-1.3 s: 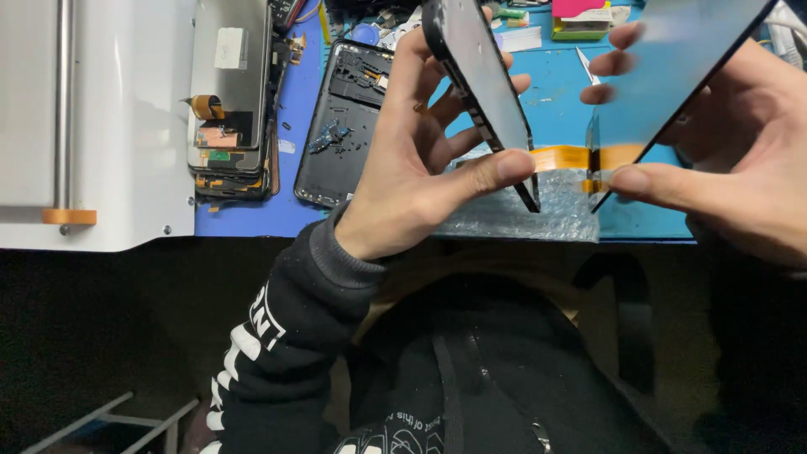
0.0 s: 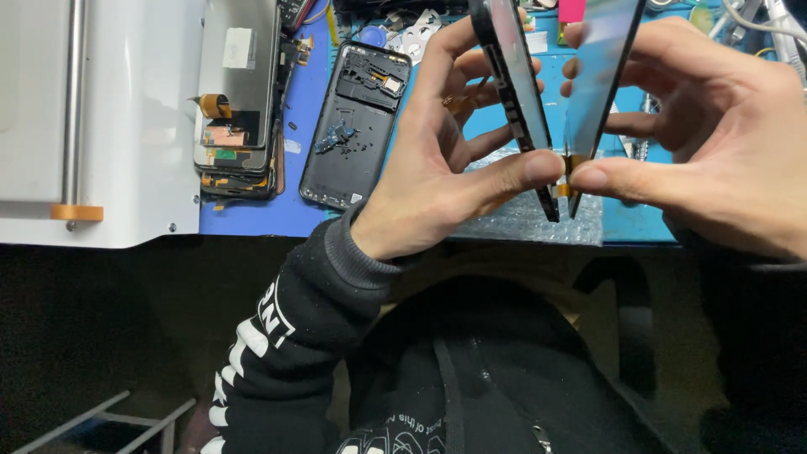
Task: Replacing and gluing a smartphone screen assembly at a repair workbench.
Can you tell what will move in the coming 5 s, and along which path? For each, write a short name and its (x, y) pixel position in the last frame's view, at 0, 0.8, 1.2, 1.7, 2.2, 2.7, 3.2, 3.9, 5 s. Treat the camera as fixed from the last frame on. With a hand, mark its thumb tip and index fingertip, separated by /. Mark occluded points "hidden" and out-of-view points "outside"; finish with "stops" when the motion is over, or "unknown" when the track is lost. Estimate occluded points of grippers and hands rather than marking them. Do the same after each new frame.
black phone midframe: (516, 95) (524, 98) (526, 99) (520, 99) (519, 96) (517, 90) (512, 91) (446, 78) (491, 91)
replacement screen with orange flex cable: (598, 88) (562, 92) (554, 95) (546, 93) (542, 91) (537, 84) (527, 86) (461, 64) (516, 77)
left hand: (548, 177)/(494, 35) (551, 172)/(500, 36) (549, 161)/(504, 42) (544, 149)/(503, 41) (548, 151)/(510, 24) (546, 149)/(502, 19) (541, 143)/(500, 17) (453, 90)/(463, 11) (547, 199)/(521, 45)
right hand: (576, 177)/(572, 49) (557, 176)/(545, 46) (552, 167)/(536, 53) (547, 168)/(538, 40) (537, 176)/(534, 29) (536, 176)/(534, 30) (533, 181)/(541, 29) (558, 161)/(580, 143) (568, 241)/(653, 86)

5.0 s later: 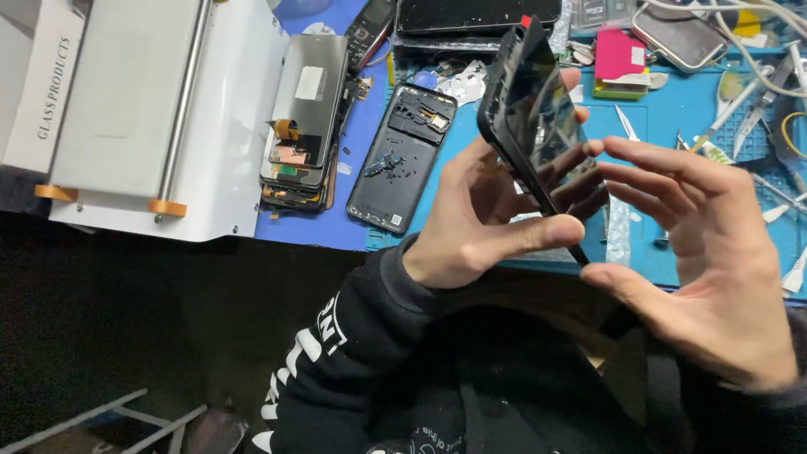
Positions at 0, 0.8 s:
black phone midframe: (526, 139) (578, 163)
replacement screen with orange flex cable: (547, 129) (601, 160)
left hand: (570, 231)/(552, 103) (593, 281)/(572, 135)
right hand: (588, 270)/(664, 143) (576, 246)/(647, 70)

